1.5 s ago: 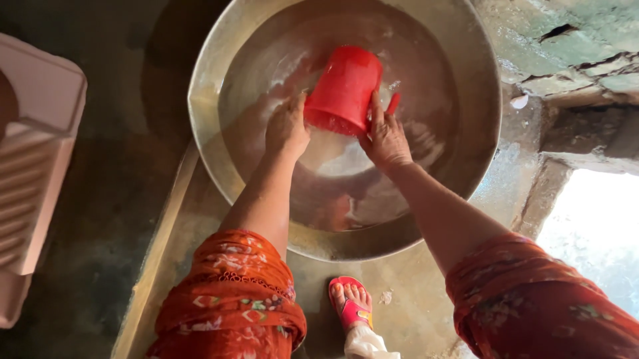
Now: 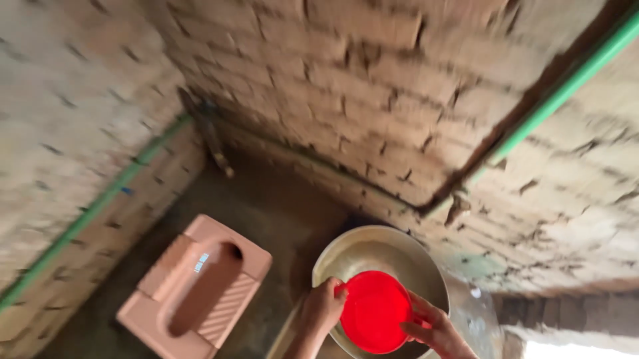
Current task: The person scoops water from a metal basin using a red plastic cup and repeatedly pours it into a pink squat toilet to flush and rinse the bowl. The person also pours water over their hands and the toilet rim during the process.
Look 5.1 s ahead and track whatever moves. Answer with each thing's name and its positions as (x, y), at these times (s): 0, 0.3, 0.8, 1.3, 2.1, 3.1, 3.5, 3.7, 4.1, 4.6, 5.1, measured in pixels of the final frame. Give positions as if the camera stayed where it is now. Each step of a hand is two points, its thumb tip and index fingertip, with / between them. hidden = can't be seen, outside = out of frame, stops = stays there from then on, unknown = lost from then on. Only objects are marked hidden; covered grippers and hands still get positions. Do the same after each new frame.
red plastic cup: (375, 312) (360, 301) (224, 335) (91, 307) (187, 106) (113, 76) (122, 73) (139, 68) (129, 55) (105, 38) (59, 28)
left hand: (345, 289)/(339, 284) (313, 287)/(309, 278) (127, 320)/(138, 305) outside outside outside outside outside outside outside outside
right hand: (404, 327)/(401, 288) (402, 304)/(397, 271) (266, 305)/(251, 264) (147, 253)/(151, 228) (223, 66)/(228, 54) (127, 56)/(160, 48) (130, 53)/(166, 46) (150, 52)/(182, 47) (144, 29)/(170, 20) (123, 11)/outside outside

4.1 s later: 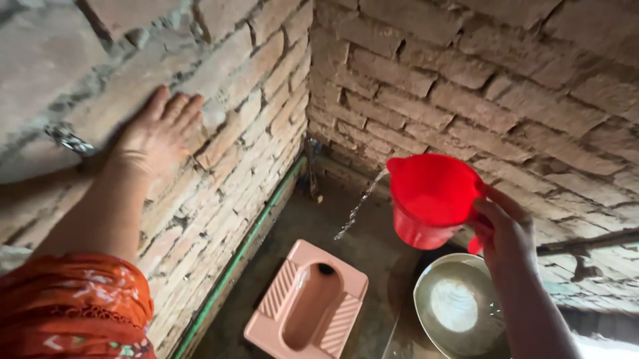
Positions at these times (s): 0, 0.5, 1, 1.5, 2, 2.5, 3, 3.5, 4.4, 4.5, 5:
red plastic cup: (433, 199) (413, 184) (385, 178) (371, 177) (374, 179) (394, 180) (415, 186) (440, 195) (449, 200) (442, 198) (417, 193)
right hand: (480, 201)/(483, 187) (457, 182)/(456, 166) (429, 170)/(424, 157) (411, 168)/(408, 155) (411, 171)/(407, 157) (435, 174)/(433, 161) (459, 182)/(457, 170) (485, 194)/(484, 181) (497, 199)/(496, 186) (491, 197)/(489, 182) (462, 188)/(461, 173)

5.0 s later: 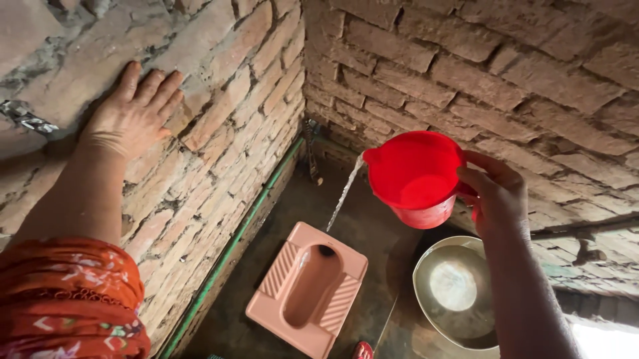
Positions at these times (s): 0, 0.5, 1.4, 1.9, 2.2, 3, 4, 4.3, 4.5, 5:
red plastic cup: (416, 178) (395, 177) (379, 178) (361, 175) (352, 171) (373, 169) (423, 181) (434, 188) (442, 199) (452, 229)
right hand: (465, 172)/(464, 156) (441, 168)/(441, 151) (423, 167)/(422, 150) (402, 161)/(400, 145) (392, 156)/(391, 139) (416, 157)/(416, 141) (472, 172)/(474, 157) (487, 183)/(488, 168) (496, 196)/(497, 180) (509, 231)/(517, 215)

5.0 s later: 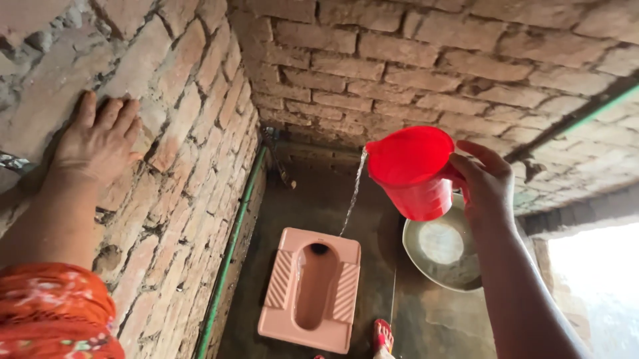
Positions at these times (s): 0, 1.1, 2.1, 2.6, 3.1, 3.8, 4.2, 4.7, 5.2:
red plastic cup: (413, 172) (480, 187) (381, 154) (335, 156) (304, 161) (278, 178) (269, 181) (276, 172) (295, 166)
left hand: (135, 154)/(134, 112) (134, 191)/(135, 152) (115, 197)/(115, 152) (111, 201)/(114, 153) stops
right hand: (457, 157)/(461, 143) (536, 174)/(536, 162) (425, 129)/(422, 119) (374, 127)/(369, 116) (335, 129)/(331, 118) (295, 150)/(295, 135) (285, 156)/(283, 140) (292, 148)/(289, 131) (311, 143)/(309, 125)

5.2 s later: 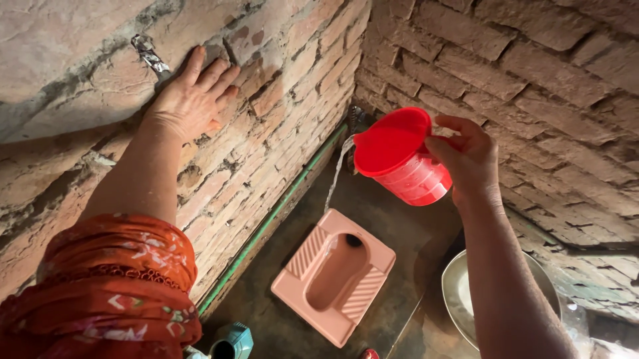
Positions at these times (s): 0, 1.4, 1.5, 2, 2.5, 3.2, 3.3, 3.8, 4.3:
red plastic cup: (402, 157) (393, 167) (397, 167) (420, 168) (437, 172) (451, 176) (453, 176) (473, 185) (498, 198)
right hand: (432, 140)/(437, 121) (416, 158)/(425, 131) (420, 158)/(429, 131) (443, 156)/(454, 133) (460, 162)/(474, 139) (475, 167)/(489, 143) (476, 169)/(493, 146) (496, 178)/(517, 153) (520, 193)/(543, 169)

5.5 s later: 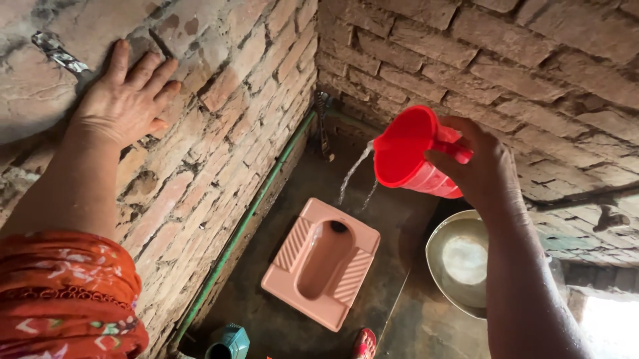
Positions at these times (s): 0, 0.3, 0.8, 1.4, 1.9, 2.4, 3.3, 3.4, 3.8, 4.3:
red plastic cup: (418, 155) (393, 152) (344, 162) (301, 178) (275, 190) (251, 203) (234, 178) (238, 169) (253, 146) (247, 159)
left hand: (164, 121)/(177, 76) (163, 127)/(177, 80) (160, 128)/(172, 82) (123, 87)/(144, 62) (166, 128)/(176, 82) (166, 128)/(177, 83) (163, 128)/(174, 81) (159, 124)/(176, 82) (163, 129)/(175, 83) (152, 121)/(169, 81)
right hand: (429, 156)/(447, 121) (402, 158)/(413, 121) (355, 172)/(354, 131) (306, 194)/(301, 154) (280, 211)/(272, 169) (250, 237)/(229, 194) (247, 219)/(216, 179) (249, 210)/(220, 168) (264, 189)/(237, 147) (266, 210)/(236, 174)

